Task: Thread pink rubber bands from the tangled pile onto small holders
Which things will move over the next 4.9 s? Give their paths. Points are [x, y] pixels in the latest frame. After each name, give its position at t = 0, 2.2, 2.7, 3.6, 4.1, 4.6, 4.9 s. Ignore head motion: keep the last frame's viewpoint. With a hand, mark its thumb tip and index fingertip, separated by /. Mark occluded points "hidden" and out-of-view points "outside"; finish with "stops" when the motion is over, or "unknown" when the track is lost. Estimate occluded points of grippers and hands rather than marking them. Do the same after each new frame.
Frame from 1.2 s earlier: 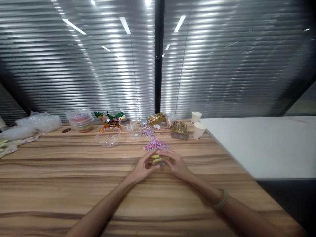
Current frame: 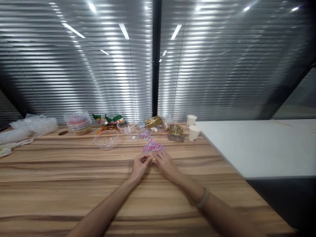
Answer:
small yellow stick holders: [154, 159] hidden hidden [156, 168] [160, 158] stops
left hand: [153, 157]/[152, 157] [156, 166]/[162, 163] [156, 166]/[161, 165] [151, 164]/[154, 162] [156, 159]/[156, 158] [154, 154]/[156, 155] [156, 156]/[157, 158]

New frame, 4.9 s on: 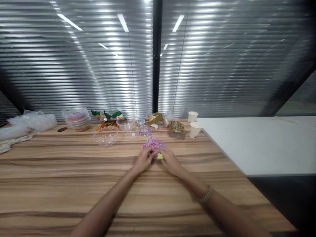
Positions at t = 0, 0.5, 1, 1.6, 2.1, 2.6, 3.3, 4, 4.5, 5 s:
small yellow stick holders: [160, 156] [163, 154] [165, 153] [160, 157] [157, 156] [155, 154] [160, 148] [155, 157] [156, 155] [151, 163]
left hand: [156, 153]/[157, 155] [160, 154]/[159, 156] [161, 157]/[164, 156] [161, 158]/[161, 152] [156, 155]/[155, 155] [158, 157]/[158, 154] [160, 156]/[162, 157] [155, 151]/[157, 154] [154, 150]/[155, 153] [152, 148]/[153, 146]
right hand: [163, 159]/[156, 153] [162, 156]/[159, 153] [163, 153]/[161, 152] [160, 157]/[158, 153] [156, 159]/[154, 155] [159, 158]/[156, 155] [163, 150]/[162, 155] [158, 158]/[154, 158] [159, 158]/[154, 153] [156, 164]/[152, 166]

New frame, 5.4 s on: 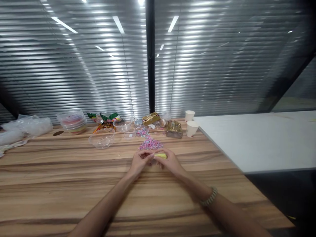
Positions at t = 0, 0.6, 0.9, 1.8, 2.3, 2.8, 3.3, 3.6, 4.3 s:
small yellow stick holders: [161, 155] [167, 145] [159, 157] [163, 152] [162, 154] [164, 152] [165, 152] [166, 152] [162, 158]
left hand: [156, 156]/[154, 155] [152, 157]/[155, 155] [155, 159]/[155, 159] [152, 148]/[151, 148] [153, 153]/[153, 154] [154, 155]/[153, 156] [154, 155]/[152, 156] [153, 154]/[151, 153] [153, 153]/[150, 153]
right hand: [156, 157]/[154, 153] [166, 147]/[164, 150] [157, 161]/[156, 158] [162, 153]/[160, 150] [155, 157]/[153, 154] [157, 154]/[157, 156] [159, 152]/[160, 156] [160, 151]/[160, 153] [154, 157]/[153, 161]

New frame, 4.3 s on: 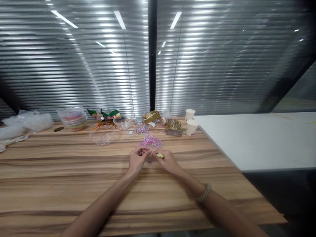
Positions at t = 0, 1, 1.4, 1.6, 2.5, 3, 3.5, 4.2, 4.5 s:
small yellow stick holders: [160, 155] [161, 149] [155, 149] [153, 151] [159, 145] [152, 155] [157, 145] [163, 140] [155, 149]
left hand: [152, 151]/[149, 151] [152, 152]/[154, 150] [153, 154]/[152, 146] [153, 155]/[154, 146] [159, 161]/[161, 164] [153, 152]/[153, 154] [154, 153]/[156, 157] [156, 158]/[161, 155] [154, 154]/[155, 148]
right hand: [153, 155]/[151, 159] [157, 152]/[156, 148] [157, 153]/[152, 148] [157, 154]/[151, 152] [160, 147]/[160, 154] [159, 157]/[155, 158] [160, 147]/[160, 157] [166, 142]/[164, 150] [158, 151]/[155, 153]

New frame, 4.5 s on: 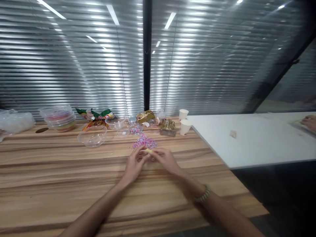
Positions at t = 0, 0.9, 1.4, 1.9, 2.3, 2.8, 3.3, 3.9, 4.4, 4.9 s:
small yellow stick holders: [149, 151] [142, 151] [134, 153] outside hidden hidden hidden hidden hidden hidden
small beige holder: [234, 134] hidden hidden [186, 150] [148, 157] [145, 156] [146, 159] [150, 155] [151, 156] [157, 152]
pink rubber band: hidden hidden hidden hidden hidden hidden hidden hidden [136, 150] [146, 155]
left hand: [148, 155]/[148, 149] [139, 147]/[138, 144] [139, 156]/[139, 154] [104, 166]/[103, 161] [150, 159]/[148, 152] [149, 160]/[146, 153] [149, 158]/[148, 158] [137, 152]/[141, 148] [136, 151]/[137, 149] [148, 157]/[149, 151]

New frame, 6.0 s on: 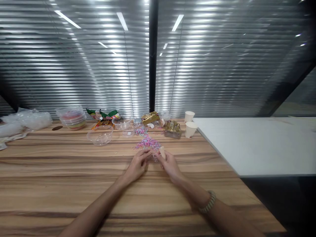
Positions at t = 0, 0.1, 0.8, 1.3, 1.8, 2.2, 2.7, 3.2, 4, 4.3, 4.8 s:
small beige holder: [162, 152] [161, 152] [159, 155] [159, 155] [158, 155] [158, 156] [159, 155] [158, 155] [159, 155] [158, 157] [157, 158]
left hand: [147, 160]/[155, 152] [149, 161]/[156, 152] [153, 160]/[154, 158] stops
right hand: [156, 153]/[156, 155] [155, 154]/[155, 155] [153, 157]/[152, 158] [154, 157]/[153, 157] [152, 159]/[152, 159] [153, 159]/[153, 158] [153, 158]/[153, 159] [154, 158]/[153, 161] [154, 157]/[154, 160] [154, 158]/[154, 160] [153, 160]/[153, 161]

